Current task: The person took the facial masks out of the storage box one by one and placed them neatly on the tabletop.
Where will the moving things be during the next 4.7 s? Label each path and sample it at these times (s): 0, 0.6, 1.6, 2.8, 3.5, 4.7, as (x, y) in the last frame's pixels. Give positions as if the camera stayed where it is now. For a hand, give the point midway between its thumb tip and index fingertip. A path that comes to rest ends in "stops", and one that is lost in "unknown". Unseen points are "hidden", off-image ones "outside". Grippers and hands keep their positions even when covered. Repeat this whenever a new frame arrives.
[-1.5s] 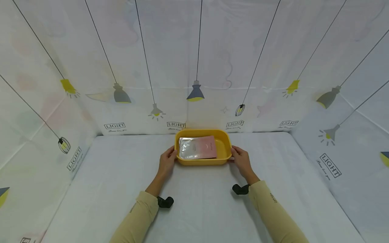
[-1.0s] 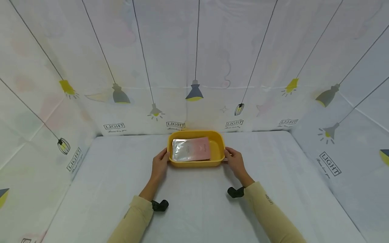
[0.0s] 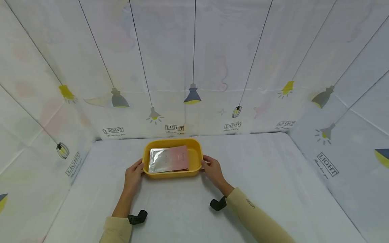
yellow plastic storage box: (173, 159) (159, 160) stops
pink and silver facial mask packet: (168, 159) (156, 161) (153, 160) stops
left hand: (149, 159) (135, 161) stops
right hand: (206, 157) (192, 159) (190, 159) (183, 149) (173, 156) (171, 159)

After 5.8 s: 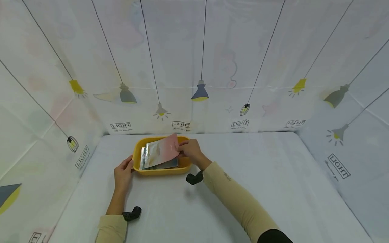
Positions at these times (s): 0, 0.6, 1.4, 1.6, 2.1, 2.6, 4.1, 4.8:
pink and silver facial mask packet: (162, 151) (168, 144) (189, 137) (195, 137) (208, 138) (215, 140) (212, 148) (212, 148)
right hand: (182, 147) (188, 140) (210, 135) (216, 136) (228, 138) (234, 141) (234, 146) (227, 138)

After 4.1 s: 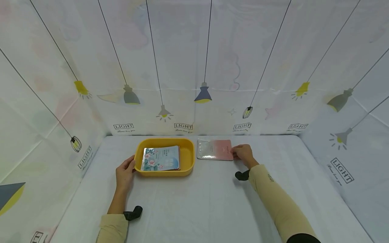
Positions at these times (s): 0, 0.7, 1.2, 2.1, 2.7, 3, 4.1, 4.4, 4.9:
right hand: (236, 149) (230, 140) (210, 137) (182, 150) (180, 157) (180, 156) (176, 154) (177, 153) (182, 149)

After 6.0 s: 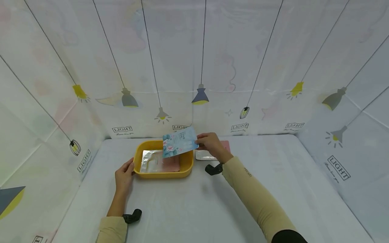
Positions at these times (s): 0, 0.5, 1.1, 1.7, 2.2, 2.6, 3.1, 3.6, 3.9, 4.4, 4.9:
blue floral facial mask packet: (181, 142) (196, 139) (216, 136) (231, 137) (239, 141) (244, 144) (247, 147) (247, 149) stops
right hand: (200, 140) (216, 136) (235, 135) (250, 137) (258, 141) (263, 143) (266, 146) (266, 148) (267, 150) stops

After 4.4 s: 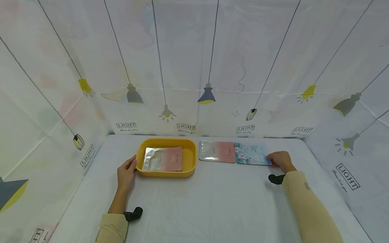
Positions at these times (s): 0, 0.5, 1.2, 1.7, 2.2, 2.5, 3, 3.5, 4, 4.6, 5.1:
right hand: (272, 156) (272, 155) (259, 147) (245, 143) (228, 142) (217, 143) (199, 146) (187, 152) (184, 160) stops

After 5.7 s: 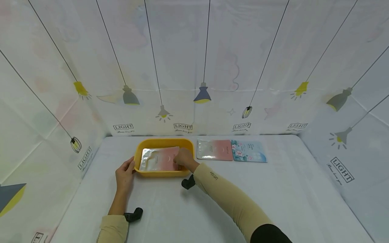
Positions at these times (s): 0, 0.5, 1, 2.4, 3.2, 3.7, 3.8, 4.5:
pink and silver facial mask packet: (160, 159) (158, 158) (157, 157) (176, 140) (197, 139) (209, 144) (212, 146) (218, 161)
right hand: (181, 161) (179, 156) (177, 153) (198, 137) (220, 138) (232, 143) (235, 145) (240, 161)

